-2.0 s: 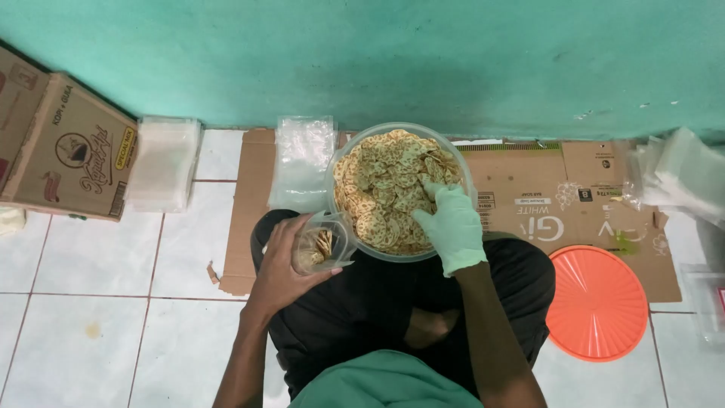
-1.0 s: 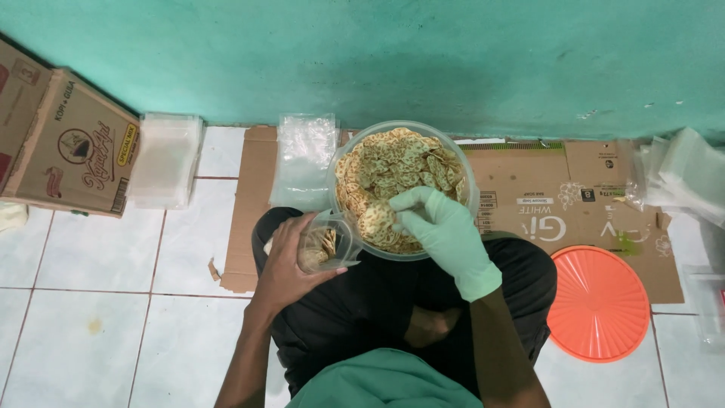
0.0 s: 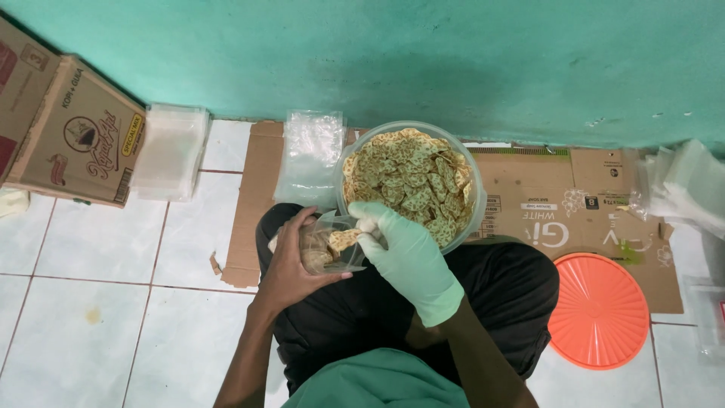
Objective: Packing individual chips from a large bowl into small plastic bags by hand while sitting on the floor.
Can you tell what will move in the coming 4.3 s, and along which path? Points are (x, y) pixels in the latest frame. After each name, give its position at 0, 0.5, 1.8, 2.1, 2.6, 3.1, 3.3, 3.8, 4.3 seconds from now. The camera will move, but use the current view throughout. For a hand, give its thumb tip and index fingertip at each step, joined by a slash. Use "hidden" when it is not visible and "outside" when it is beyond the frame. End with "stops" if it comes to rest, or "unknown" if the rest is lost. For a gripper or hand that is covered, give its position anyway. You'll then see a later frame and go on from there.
round tempeh chip: (344, 238) hidden (330, 241) (329, 241) hidden hidden hidden hidden hidden
right hand: (355, 233)/(354, 227) (334, 238)/(335, 242) (350, 240)/(349, 248) (347, 239)/(350, 249) (325, 253)/(342, 209) (309, 245)/(316, 235) (317, 243)/(323, 240) (395, 215)/(391, 203) (374, 195)/(359, 169)

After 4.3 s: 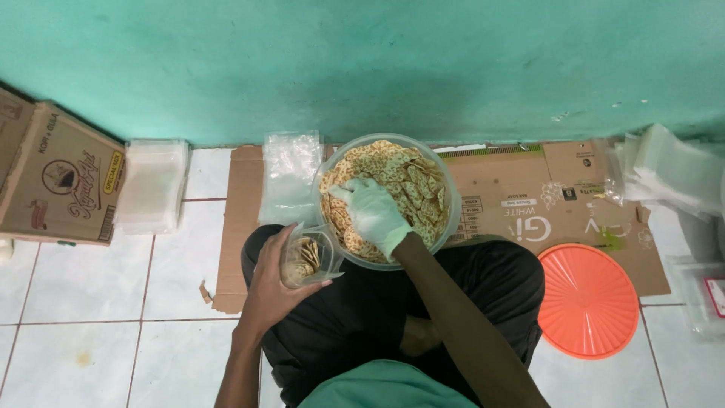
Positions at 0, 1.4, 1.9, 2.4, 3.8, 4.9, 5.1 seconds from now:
small clear plastic bag of chips: (308, 256) (304, 263) (302, 272) (299, 268) (307, 258) (300, 264) (297, 266)
right hand: (351, 208)/(334, 184) (306, 263)/(310, 247) (286, 260)/(287, 252) (281, 267)/(284, 248) (368, 211)/(361, 203) (301, 262)/(294, 251) (301, 255)/(295, 244)

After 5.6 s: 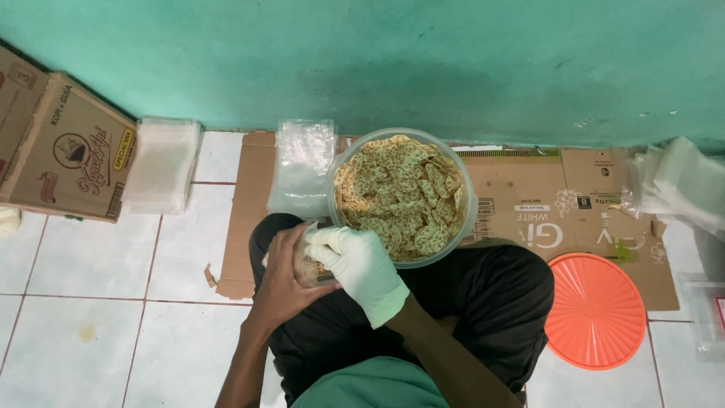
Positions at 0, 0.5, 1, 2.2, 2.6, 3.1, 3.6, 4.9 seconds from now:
small clear plastic bag of chips: (308, 261) (309, 261) (307, 264) (323, 251) (324, 251) (325, 251) (325, 251) (314, 262)
left hand: (342, 287)/(309, 225) (342, 288)/(310, 223) (339, 286)/(306, 224) (338, 280)/(310, 220) (339, 281)/(310, 221) (342, 282)/(311, 223) (340, 279)/(314, 222) (344, 295)/(324, 230)
right hand: (310, 236)/(307, 230) (319, 251)/(321, 231) (294, 249)/(301, 244) (458, 205)/(445, 191) (437, 194)/(442, 178) (442, 185)/(446, 177) (391, 224)/(385, 204) (309, 273)/(308, 265)

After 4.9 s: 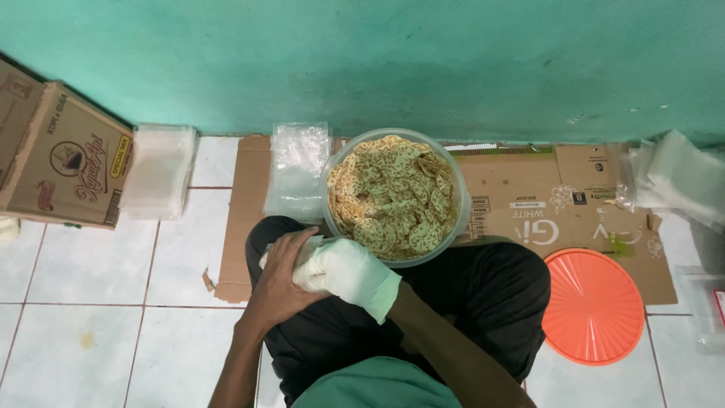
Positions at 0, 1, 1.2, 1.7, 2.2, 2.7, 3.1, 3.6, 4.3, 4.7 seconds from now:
small clear plastic bag of chips: (307, 262) (321, 254) (322, 254) (322, 255) (321, 253) (322, 254) (320, 250) (314, 260) (310, 249) (315, 227)
round tempeh chip: hidden hidden hidden hidden hidden hidden (369, 225) (317, 253) hidden hidden
left hand: (338, 294)/(316, 230) (336, 285)/(310, 223) (338, 283)/(310, 223) (339, 287)/(311, 222) (339, 286)/(313, 222) (339, 285)/(313, 224) (334, 281)/(295, 215) (339, 277)/(321, 227) (329, 275)/(291, 221) (327, 256)/(303, 193)
right hand: (302, 273)/(301, 265) (420, 195)/(413, 175) (416, 199)/(410, 176) (407, 200)/(414, 179) (430, 187)/(424, 178) (431, 180)/(433, 160) (375, 229)/(374, 216) (322, 252)/(331, 254) (320, 236)/(323, 235) (324, 211)/(322, 202)

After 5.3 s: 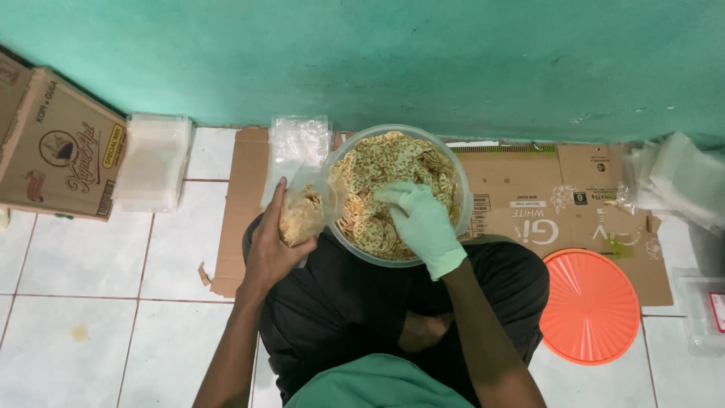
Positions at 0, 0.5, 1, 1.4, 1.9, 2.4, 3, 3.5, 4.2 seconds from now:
small clear plastic bag of chips: (306, 212) (308, 216) (316, 225) (313, 226) (306, 233) (302, 238) (313, 228) stops
round tempeh chip: hidden hidden (348, 207) (326, 227) (306, 237) hidden hidden hidden hidden
left hand: (317, 237)/(281, 179) (324, 242)/(285, 185) (334, 263)/(297, 195) (319, 255)/(302, 198) (323, 261)/(301, 201) (335, 272)/(303, 203) (329, 259)/(296, 200) stops
right hand: (387, 204)/(375, 195) (349, 216)/(353, 214) (357, 205)/(360, 187) (333, 216)/(333, 201) (312, 227)/(313, 216) (305, 254)/(305, 243) (409, 179)/(413, 165) (390, 179)/(401, 155) (401, 170)/(404, 159)

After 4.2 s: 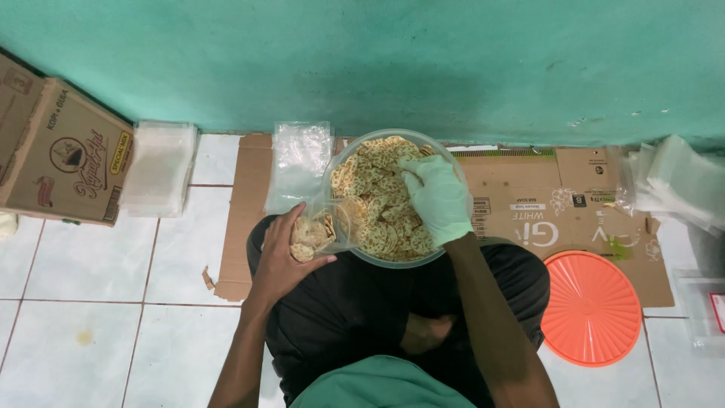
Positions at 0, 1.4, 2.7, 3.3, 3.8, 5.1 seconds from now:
small clear plastic bag of chips: (318, 230) (315, 232) (305, 241) (311, 241) (320, 234) (321, 236)
left hand: (334, 263)/(302, 204) (327, 252)/(282, 202) (336, 255)/(302, 213) (338, 253)/(308, 212) (332, 255)/(299, 211) (330, 260)/(298, 206)
right hand: (401, 173)/(404, 162) (323, 221)/(323, 203) (301, 256)/(308, 246) (302, 247)/(308, 235) (452, 175)/(456, 162) (370, 224)/(364, 209)

